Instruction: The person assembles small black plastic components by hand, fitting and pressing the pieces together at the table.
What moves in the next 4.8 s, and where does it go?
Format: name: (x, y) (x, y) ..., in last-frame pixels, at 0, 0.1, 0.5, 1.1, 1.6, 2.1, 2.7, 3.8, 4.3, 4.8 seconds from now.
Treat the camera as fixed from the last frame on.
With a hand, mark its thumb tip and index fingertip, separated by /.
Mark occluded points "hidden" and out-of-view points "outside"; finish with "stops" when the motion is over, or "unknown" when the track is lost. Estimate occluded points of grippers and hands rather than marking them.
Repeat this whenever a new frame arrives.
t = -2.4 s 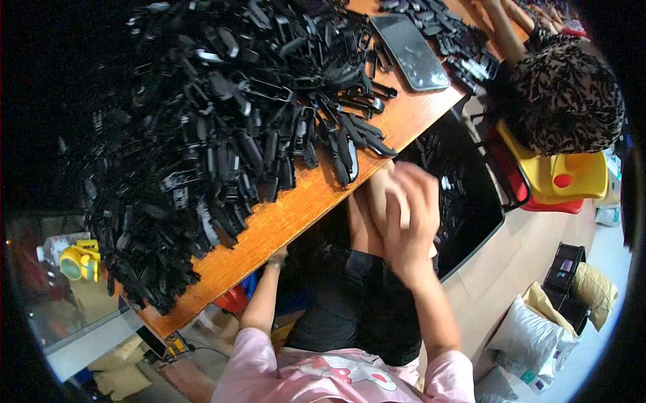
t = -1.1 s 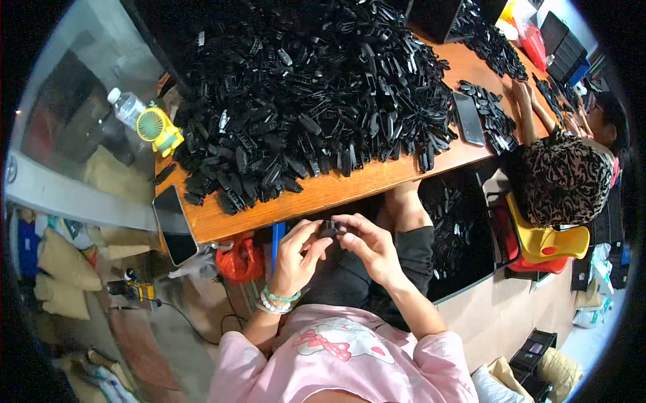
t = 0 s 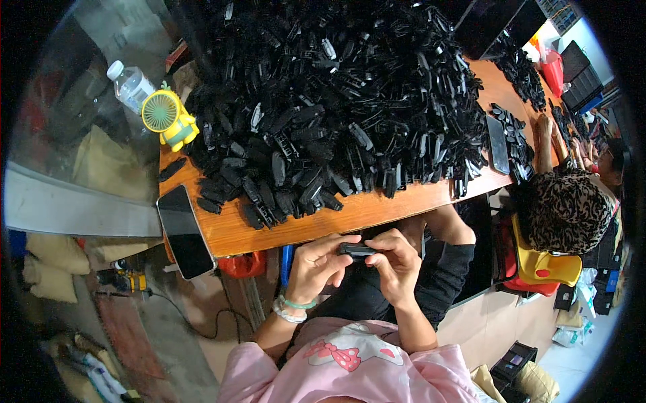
black plastic cover piece: hidden hidden hidden (281, 188) (329, 210) (328, 217) (341, 228) hidden hidden hidden
black plastic frame piece: hidden hidden (378, 136) (367, 179) (349, 212) (341, 219) hidden hidden hidden hidden
black plastic cover piece: hidden hidden hidden hidden hidden hidden hidden (324, 172) (334, 192) (335, 205)
black plastic frame piece: hidden hidden hidden hidden hidden hidden hidden hidden (381, 159) (375, 194)
left hand: (344, 255)/(353, 240) (326, 240)/(328, 226) (292, 189)/(280, 187) (289, 186)/(282, 180) (330, 218)/(325, 200) (328, 222)/(326, 204) (332, 235)/(336, 213) (321, 190)/(329, 176) (338, 197)/(336, 178) (335, 220)/(330, 193)
right hand: (361, 256)/(366, 244) (355, 251)/(358, 238) (375, 137)/(378, 129) (364, 185)/(373, 174) (348, 224)/(344, 201) (344, 234)/(336, 208) (343, 245)/(348, 219) (374, 124)/(366, 112) (371, 170)/(382, 156) (366, 208)/(365, 177)

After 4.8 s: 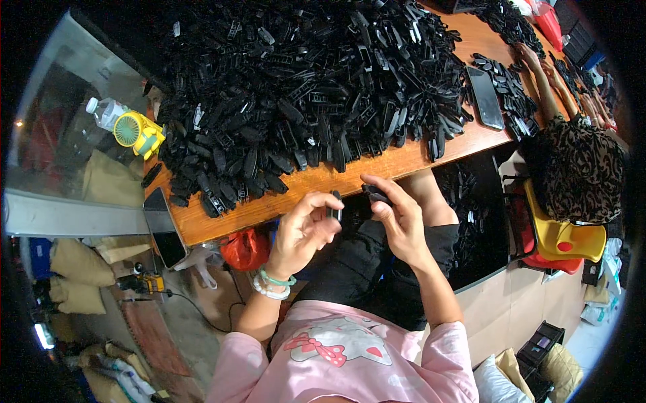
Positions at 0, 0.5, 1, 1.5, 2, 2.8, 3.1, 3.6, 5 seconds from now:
black plastic cover piece: (335, 205) (339, 216) (346, 223) (356, 219) hidden hidden hidden hidden hidden
black plastic frame piece: (376, 193) (362, 218) hidden hidden hidden hidden hidden hidden hidden
black plastic cover piece: hidden hidden hidden hidden hidden (333, 166) (323, 176) (310, 176) (336, 220)
left hand: (335, 220)/(330, 193) (339, 226)/(334, 206) (343, 233)/(336, 213) (348, 220)/(354, 208) (360, 165)/(351, 151) (341, 179)/(326, 165) (328, 183)/(316, 170) (306, 180)/(301, 173) (323, 220)/(331, 210)
right hand: (366, 208)/(365, 177) (360, 229)/(352, 202) (356, 236)/(349, 205) (356, 228)/(365, 212) (401, 135)/(398, 124) (374, 135)/(377, 129) (376, 145)/(377, 132) (395, 140)/(399, 131) (343, 231)/(348, 213)

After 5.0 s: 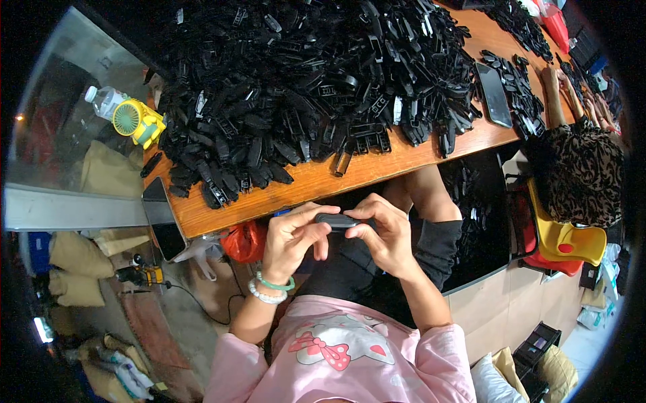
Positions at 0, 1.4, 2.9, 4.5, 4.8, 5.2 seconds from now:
black plastic frame piece: (341, 162) (334, 219) hidden hidden hidden hidden
left hand: (323, 221)/(330, 209) (323, 232)/(312, 212) (304, 125)/(283, 127) (336, 213)/(340, 194) (340, 175)/(335, 160) (336, 146)/(330, 140)
right hand: (343, 231)/(348, 212) (345, 232)/(336, 204) (362, 162)/(364, 151) (348, 220)/(353, 191) (351, 216)/(351, 198) (366, 117)/(355, 105)

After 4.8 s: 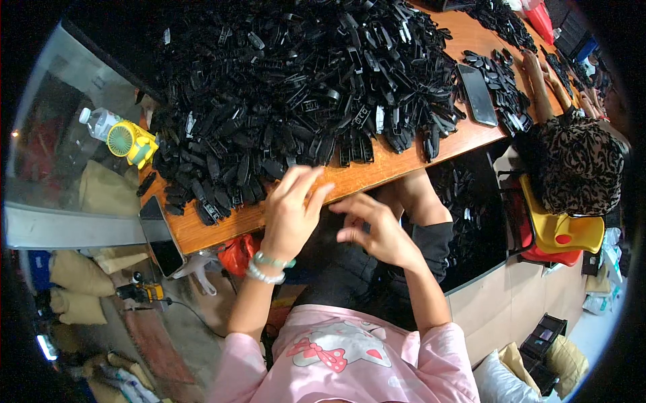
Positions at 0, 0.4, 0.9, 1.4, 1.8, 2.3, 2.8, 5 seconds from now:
black plastic cover piece: hidden hidden (333, 201) (341, 216) (335, 220) (358, 218) hidden hidden
black plastic frame piece: hidden hidden (350, 174) (356, 218) hidden hidden hidden hidden
left hand: (330, 186)/(325, 172) (326, 158)/(319, 152) (330, 208)/(334, 191) (342, 226)/(336, 210) (341, 226)/(338, 209) (353, 221)/(356, 200) (347, 141)/(340, 138) (355, 155)/(348, 147)
right hand: (344, 225)/(342, 207) (354, 127)/(342, 117) (359, 176)/(351, 161) (355, 229)/(350, 205) (345, 235)/(342, 206) (354, 232)/(358, 213) (382, 136)/(378, 128) (371, 206)/(369, 198)

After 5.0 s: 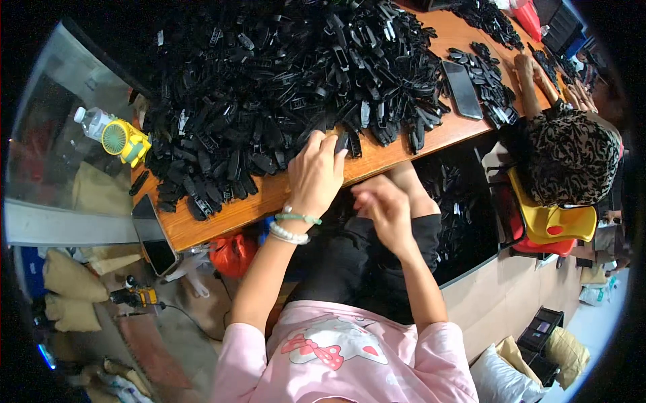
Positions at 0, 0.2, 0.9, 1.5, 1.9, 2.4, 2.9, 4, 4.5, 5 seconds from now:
black plastic cover piece: hidden (342, 141) (325, 143) (314, 210) (325, 214) (325, 203) hidden hidden hidden hidden
black plastic frame piece: hidden hidden (389, 111) (339, 197) (342, 215) hidden hidden hidden hidden hidden
black plastic cover piece: hidden hidden hidden hidden hidden hidden hidden (329, 188) (349, 206) (342, 215)
black plastic frame piece: hidden hidden hidden hidden hidden hidden hidden (439, 119) (376, 201) (352, 216)
left hand: (342, 149)/(334, 142) (342, 149)/(333, 144) (323, 149)/(321, 145) (310, 205)/(318, 198) (326, 227)/(322, 208) (338, 211)/(333, 194) (332, 171)/(329, 162) (340, 198)/(332, 180) (351, 215)/(347, 194) (341, 224)/(336, 208)
right hand: (359, 199)/(357, 191) (400, 124)/(395, 111) (392, 118)/(390, 100) (343, 211)/(339, 178) (343, 228)/(334, 197) (340, 221)/(338, 189) (342, 230)/(347, 215) (435, 127)/(440, 126) (373, 211)/(365, 188) (361, 231)/(350, 202)

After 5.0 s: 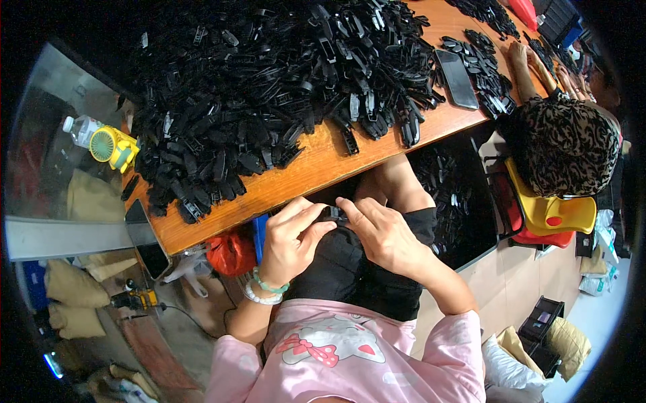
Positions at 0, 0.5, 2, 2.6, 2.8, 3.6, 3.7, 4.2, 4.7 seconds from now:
black plastic cover piece: hidden hidden (314, 194) (327, 208) (334, 205) hidden hidden hidden hidden
black plastic cover piece: hidden hidden hidden hidden hidden hidden hidden (334, 165) (340, 195)
black plastic frame piece: hidden hidden hidden hidden hidden hidden hidden (392, 68) (345, 177)
left hand: (330, 223)/(324, 207) (323, 219)/(325, 200) (318, 200)/(315, 185) (330, 219)/(321, 198) (336, 217)/(327, 200) (332, 155)/(351, 134) (341, 155)/(351, 140) (334, 176)/(334, 159) (338, 206)/(336, 186)
right hand: (352, 229)/(339, 200) (338, 230)/(337, 193) (378, 144)/(379, 115) (345, 218)/(337, 194) (343, 222)/(336, 195) (389, 139)/(385, 131) (400, 100)/(395, 93) (396, 82)/(396, 78) (350, 198)/(344, 175)

